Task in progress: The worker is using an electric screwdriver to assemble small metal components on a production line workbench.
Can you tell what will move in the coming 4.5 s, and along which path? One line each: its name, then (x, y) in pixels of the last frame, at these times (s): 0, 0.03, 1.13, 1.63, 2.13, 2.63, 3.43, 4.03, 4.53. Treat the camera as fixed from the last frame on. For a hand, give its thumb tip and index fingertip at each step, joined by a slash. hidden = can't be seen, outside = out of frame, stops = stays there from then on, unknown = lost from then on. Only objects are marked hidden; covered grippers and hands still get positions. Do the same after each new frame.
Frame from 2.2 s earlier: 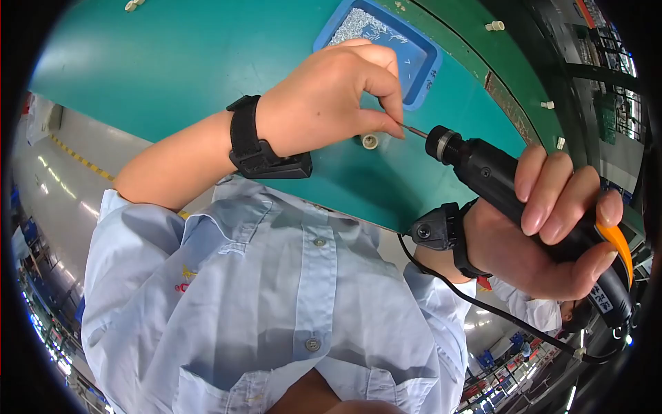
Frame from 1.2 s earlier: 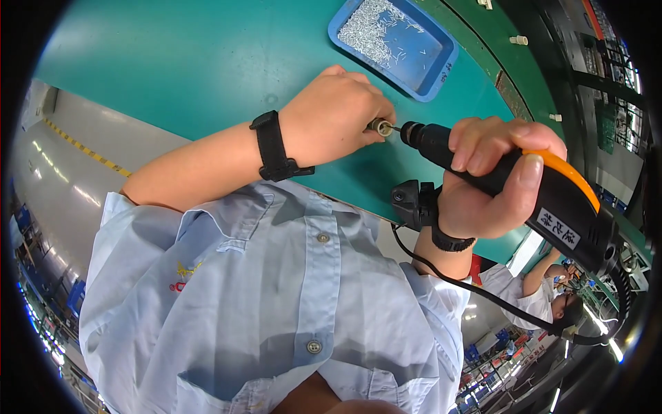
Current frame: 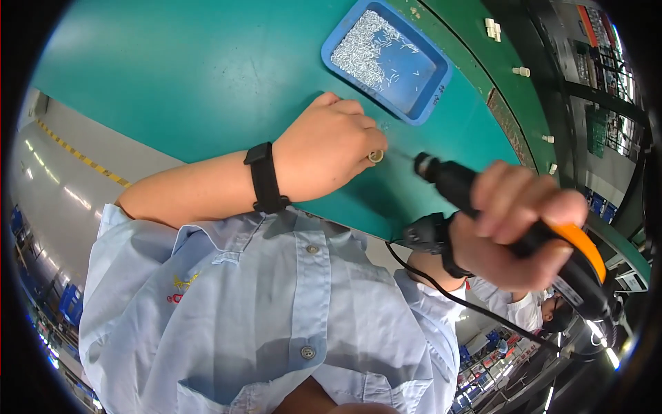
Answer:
black and orange electric screwdriver: (517, 220) (529, 224) (509, 261) (505, 227) (501, 225) (531, 237) (549, 183) (516, 246) (506, 248)
small cream cylindrical connector: (375, 156) (377, 158) (389, 160) (386, 155) (388, 160) (397, 170) (385, 165) stops
left hand: (364, 162)/(374, 152) (366, 164)/(376, 154) (398, 185)/(407, 173) (380, 164)/(390, 154) (383, 167)/(392, 157) (388, 176)/(401, 168) (429, 98)/(424, 90) (402, 156)/(403, 149) (391, 160)/(394, 155)
right hand: (561, 254)/(554, 204) (579, 270)/(575, 221) (554, 315)/(562, 274) (527, 228)/(515, 190) (506, 212)/(493, 184) (573, 268)/(571, 232) (582, 179)/(568, 147) (564, 297)/(570, 259) (557, 313)/(568, 272)

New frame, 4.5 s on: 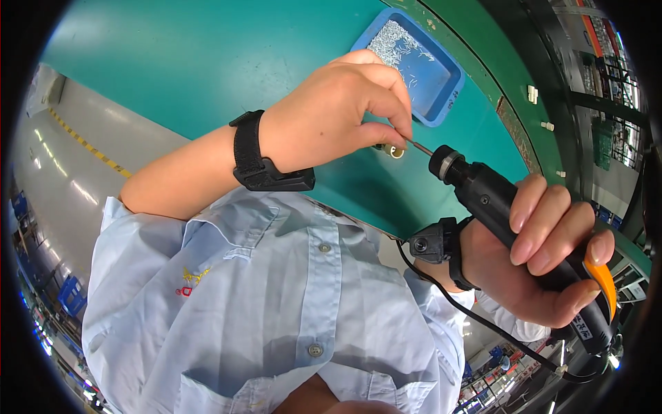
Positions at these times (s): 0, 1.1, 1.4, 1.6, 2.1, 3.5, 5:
black and orange electric screwdriver: (528, 233) (497, 237) (492, 199) (492, 166) (480, 165) hidden (512, 202)
small cream cylindrical connector: (356, 145) (356, 145) (358, 131) (356, 125) (360, 129) hidden (362, 121)
left hand: (395, 142)/(398, 136) (369, 152)/(376, 137) (356, 147)/(362, 127) (354, 140)/(360, 122) (361, 141)/(366, 126) (386, 143)/(386, 135) (371, 132)/(372, 118)
right hand: (585, 309)/(600, 255) (556, 279)/(556, 221) (545, 214)/(529, 157) (534, 160)/(506, 105) (497, 149)/(472, 118) unknown

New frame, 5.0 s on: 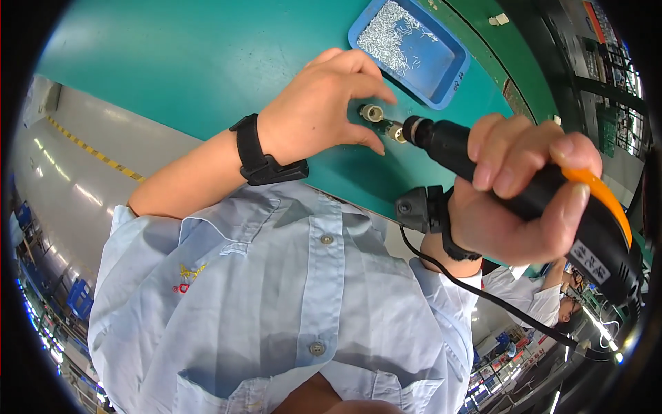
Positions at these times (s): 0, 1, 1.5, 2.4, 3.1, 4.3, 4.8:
black and orange electric screwdriver: (528, 191) (508, 150) (543, 246) (524, 265) (539, 269) (568, 234) (548, 230)
small cream cylindrical connector: (372, 113) (377, 116) (392, 31) outside stops
small cream cylindrical connector: hidden hidden hidden outside (378, 115) (379, 133) (387, 130)
left hand: (382, 124)/(382, 110) (370, 126)/(377, 108) (395, 154)/(399, 129) unknown
right hand: (584, 217)/(573, 146) (514, 113)/(491, 84) (565, 262)/(563, 230) (539, 259)/(538, 244) (558, 267)/(561, 241) (606, 273)/(622, 221) (586, 257)/(591, 198)

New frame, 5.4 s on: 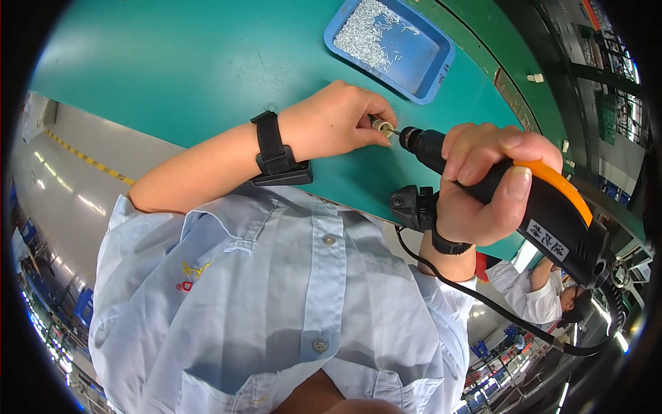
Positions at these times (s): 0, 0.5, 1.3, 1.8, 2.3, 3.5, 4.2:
black and orange electric screwdriver: (507, 188) (512, 175) (511, 188) (513, 177) (536, 187) (554, 182) (537, 191)
left hand: (379, 138)/(388, 126) (386, 144)/(394, 131) (390, 147)/(397, 133) (385, 146)/(399, 133) (390, 147)/(399, 133) (408, 96)/(411, 87) (383, 137)/(389, 115)
right hand: (531, 187)/(514, 139) (512, 162)/(502, 118) (544, 222)/(521, 153) (538, 185)/(514, 138) (590, 224)/(577, 154) (610, 219)/(609, 166) (581, 214)/(572, 157)

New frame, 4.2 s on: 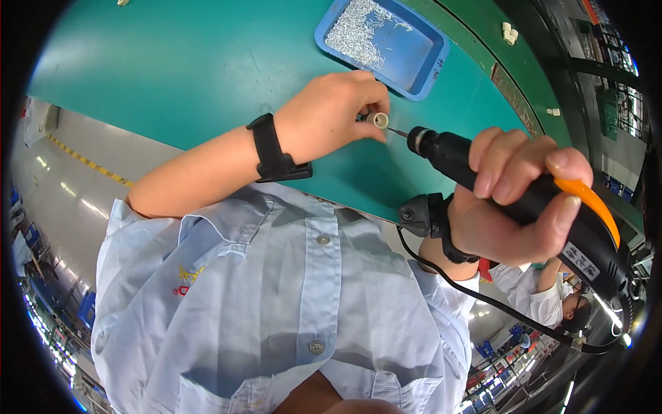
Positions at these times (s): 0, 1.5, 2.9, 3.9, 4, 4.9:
black and orange electric screwdriver: (528, 197) (498, 171) (547, 233) (539, 270) (544, 278) (533, 112)
small cream cylindrical connector: (379, 120) (378, 126) outside stops
left hand: (375, 134)/(381, 112) (376, 135)/(384, 119) (528, 180)/(546, 163) (517, 176)/(523, 170) (513, 177)/(519, 171) (340, 186)/(359, 162)
right hand: (575, 221)/(566, 162) (508, 156)/(493, 107) (523, 249)/(566, 194) (525, 272)/(562, 241) (533, 277)/(567, 244) (542, 69)/(529, 50)

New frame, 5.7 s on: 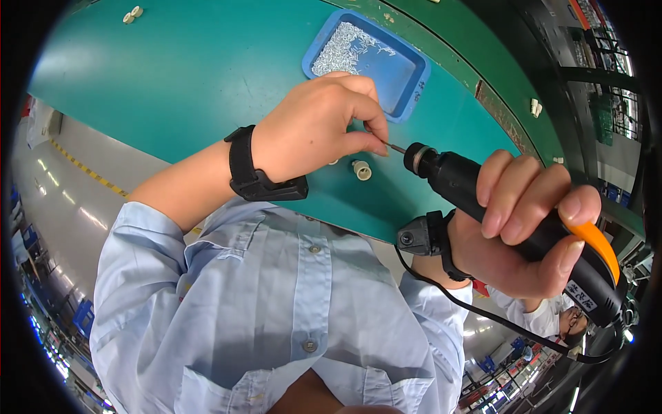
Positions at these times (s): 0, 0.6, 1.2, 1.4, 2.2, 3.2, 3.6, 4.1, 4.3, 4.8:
black and orange electric screwdriver: (522, 217) (514, 229) (483, 190) (476, 187) (473, 184) (522, 103) (534, 130) (511, 189) (507, 191) (497, 190)
small cream cylindrical connector: (361, 170) (362, 159) (363, 151) (365, 152) (373, 160) (359, 170) (359, 170) (359, 170) (359, 170) (369, 151)
left hand: (378, 149)/(378, 137) (376, 163)/(384, 149) (357, 159)/(364, 146) (359, 160)/(366, 147) (363, 161)/(367, 159) (396, 91)/(397, 81) (398, 66)/(400, 63) (368, 139)/(366, 126) (368, 141)/(364, 129) (362, 162)/(371, 145)
right hand: (577, 272)/(577, 213) (574, 282)/(577, 220) (514, 189)/(495, 142) (502, 177)/(483, 132) (467, 171)/(468, 141) (544, 78)/(522, 58) (585, 130)/(564, 95) (595, 242)/(589, 178) (588, 249)/(582, 179) (546, 201)/(526, 151)

